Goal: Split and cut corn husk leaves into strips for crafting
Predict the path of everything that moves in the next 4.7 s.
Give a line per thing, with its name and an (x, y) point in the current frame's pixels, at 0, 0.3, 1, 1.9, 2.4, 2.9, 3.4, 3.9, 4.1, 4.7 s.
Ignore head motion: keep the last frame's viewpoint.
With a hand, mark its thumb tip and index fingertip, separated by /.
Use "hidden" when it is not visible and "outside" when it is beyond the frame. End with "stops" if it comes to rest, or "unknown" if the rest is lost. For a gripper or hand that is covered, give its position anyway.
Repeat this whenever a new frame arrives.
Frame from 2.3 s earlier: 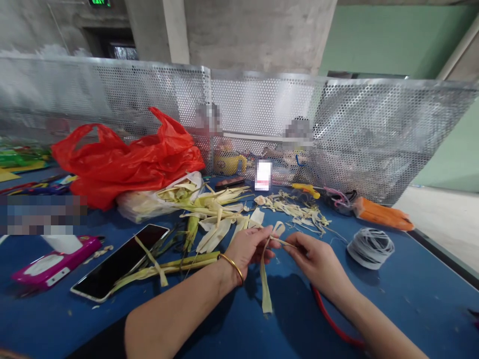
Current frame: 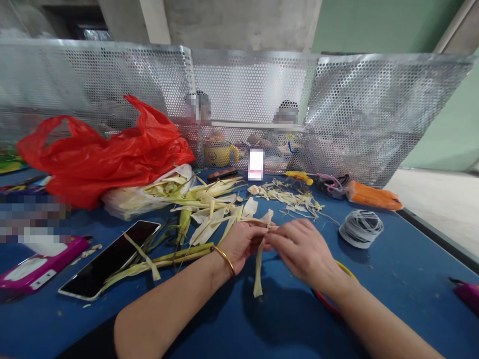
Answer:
pale corn husk strip: (265, 230) (267, 234) (265, 229) (277, 252) (263, 228) (256, 228) (272, 234) (275, 231) (274, 227) (275, 233)
left hand: (274, 233)/(277, 226) (281, 233)/(279, 229) (269, 228)/(274, 224) (293, 272)/(292, 282) (263, 223)/(271, 226) (255, 215)/(264, 216) (274, 228)/(280, 230) (283, 239)/(283, 236) (276, 227)/(273, 227) (279, 232)/(274, 231)
right hand: (275, 243)/(266, 241) (268, 256)/(270, 265) (275, 246)/(265, 238) (269, 244)/(278, 250) (281, 240)/(279, 243) (269, 246)/(262, 243) (286, 232)/(282, 236) (280, 225)/(286, 236) (276, 229)/(281, 240) (281, 234)/(272, 237)

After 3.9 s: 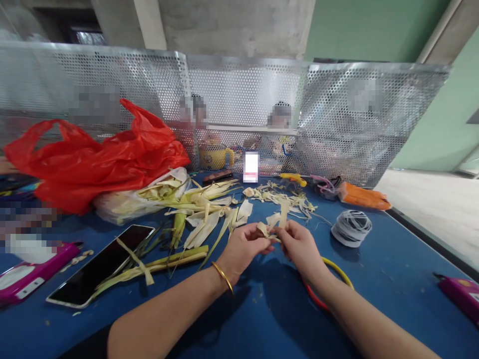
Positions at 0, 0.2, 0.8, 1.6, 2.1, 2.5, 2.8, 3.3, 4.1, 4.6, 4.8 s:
pale corn husk strip: (269, 232) (268, 229) (268, 234) (274, 235) (263, 232) (268, 232) (266, 232) (271, 236) (271, 239) (283, 261) (289, 267)
left hand: (276, 239)/(276, 236) (269, 229)/(266, 228) (272, 232)/(267, 232) (279, 244)/(272, 241) (266, 228)/(263, 232) (270, 237)/(269, 239) (269, 236)/(268, 238) (271, 241)/(271, 242) (271, 245)/(273, 250) (278, 264)/(283, 272) (287, 278)/(291, 283)
right hand: (273, 226)/(280, 237) (270, 230)/(274, 241) (274, 235)/(265, 238) (274, 228)/(280, 239) (273, 237)/(265, 234) (294, 211)/(283, 212) (280, 222)/(284, 233) (271, 236)/(279, 246) (275, 235)/(271, 229) (274, 233)/(278, 242) (285, 215)/(288, 228)

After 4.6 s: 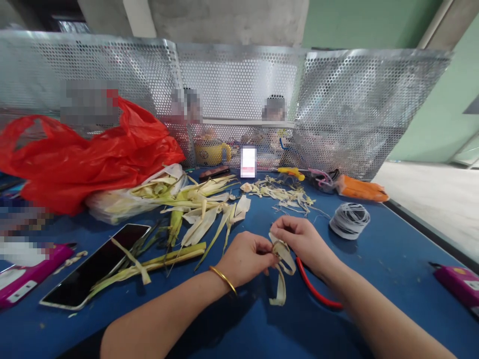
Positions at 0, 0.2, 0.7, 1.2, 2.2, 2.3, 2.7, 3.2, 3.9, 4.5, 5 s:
pale corn husk strip: (281, 255) (287, 261) (276, 242) (271, 234) (261, 228) (260, 228) (257, 233) (258, 234) (258, 225) (265, 223) (267, 233)
left hand: (276, 259)/(282, 267) (285, 272)/(290, 277) (284, 248)/(279, 252) (279, 241)/(272, 246) (272, 227)/(269, 231) (271, 226)/(267, 230) (265, 222)/(263, 225) (264, 223)/(263, 224) (267, 223)/(261, 224) (266, 216)/(260, 224) (273, 230)/(262, 242)
right hand: (272, 228)/(276, 237) (283, 210)/(286, 222) (282, 208)/(279, 217) (282, 215)/(278, 211) (261, 252)/(261, 261) (261, 256)/(260, 265) (257, 271)/(259, 282) (251, 282)/(258, 292) (264, 229)/(274, 241) (270, 223)/(278, 240) (272, 222)/(270, 229)

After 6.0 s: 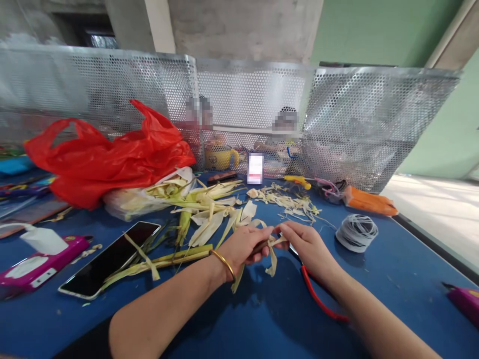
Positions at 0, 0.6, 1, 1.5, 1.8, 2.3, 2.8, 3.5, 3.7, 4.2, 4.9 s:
pale corn husk strip: (272, 243) (266, 235) (265, 237) (261, 224) (269, 234) (268, 234) (276, 246) (280, 255) (281, 256) (268, 236) (265, 229)
left hand: (278, 228)/(279, 250) (275, 232)/(277, 229) (276, 232)/(275, 229) (265, 221)/(269, 220) (275, 228)/(270, 233) (272, 223)/(270, 237) (282, 246)/(282, 255) (291, 264)/(284, 281) (292, 261)/(286, 278) (271, 227)/(269, 234) (276, 228)/(274, 225)
right hand: (278, 225)/(274, 237) (275, 248)/(266, 245) (268, 259)/(266, 267) (277, 233)/(273, 230) (267, 238)/(272, 251) (272, 232)/(278, 251) (278, 227)/(283, 243) (275, 236)/(280, 246) (280, 231)/(280, 241) (269, 239)/(274, 250) (275, 234)/(279, 244)

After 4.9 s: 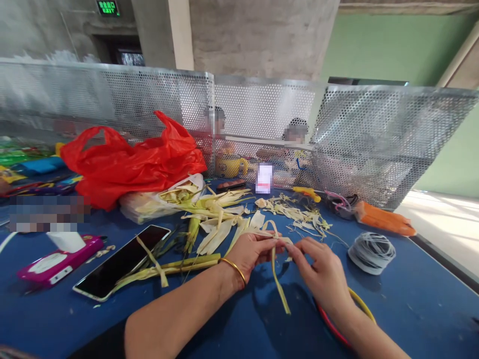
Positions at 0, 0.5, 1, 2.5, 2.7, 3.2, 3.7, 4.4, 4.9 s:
pale corn husk strip: (275, 242) (274, 245) (287, 234) (277, 252) (281, 257) (286, 271) (271, 250) (265, 244) (281, 250)
left hand: (287, 242)/(284, 239) (280, 237)/(275, 237) (278, 240)/(275, 246) (279, 238)/(285, 247) (286, 249)/(289, 258) (301, 281)/(300, 297) (275, 235)/(282, 244) (266, 230)/(274, 231) (280, 240)/(288, 248)
right hand: (285, 248)/(289, 259) (277, 251)/(281, 272) (292, 239)/(290, 253) (291, 245)/(285, 239) (294, 246)/(285, 249) (277, 259)/(284, 267) (285, 264)/(285, 271) (272, 272)/(266, 271) (290, 247)/(289, 255)

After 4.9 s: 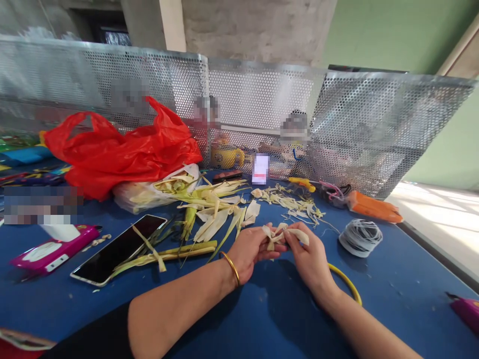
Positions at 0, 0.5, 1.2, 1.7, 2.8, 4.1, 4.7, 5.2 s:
pale corn husk strip: (275, 235) (279, 235) (268, 230) (283, 244) (278, 238) (278, 238) (278, 243) (285, 264)
left hand: (275, 226)/(283, 233) (281, 240)/(284, 235) (268, 226)/(265, 225) (289, 250)/(291, 251) (281, 239)/(277, 237) (282, 239)/(271, 235) (278, 247)/(270, 238) (280, 264)/(274, 253)
right hand: (285, 232)/(284, 240) (279, 235)/(282, 246) (275, 258)/(258, 240) (286, 229)/(284, 241) (284, 229)/(283, 232) (283, 235)/(287, 245) (281, 236)/(281, 236) (281, 244)/(284, 251)

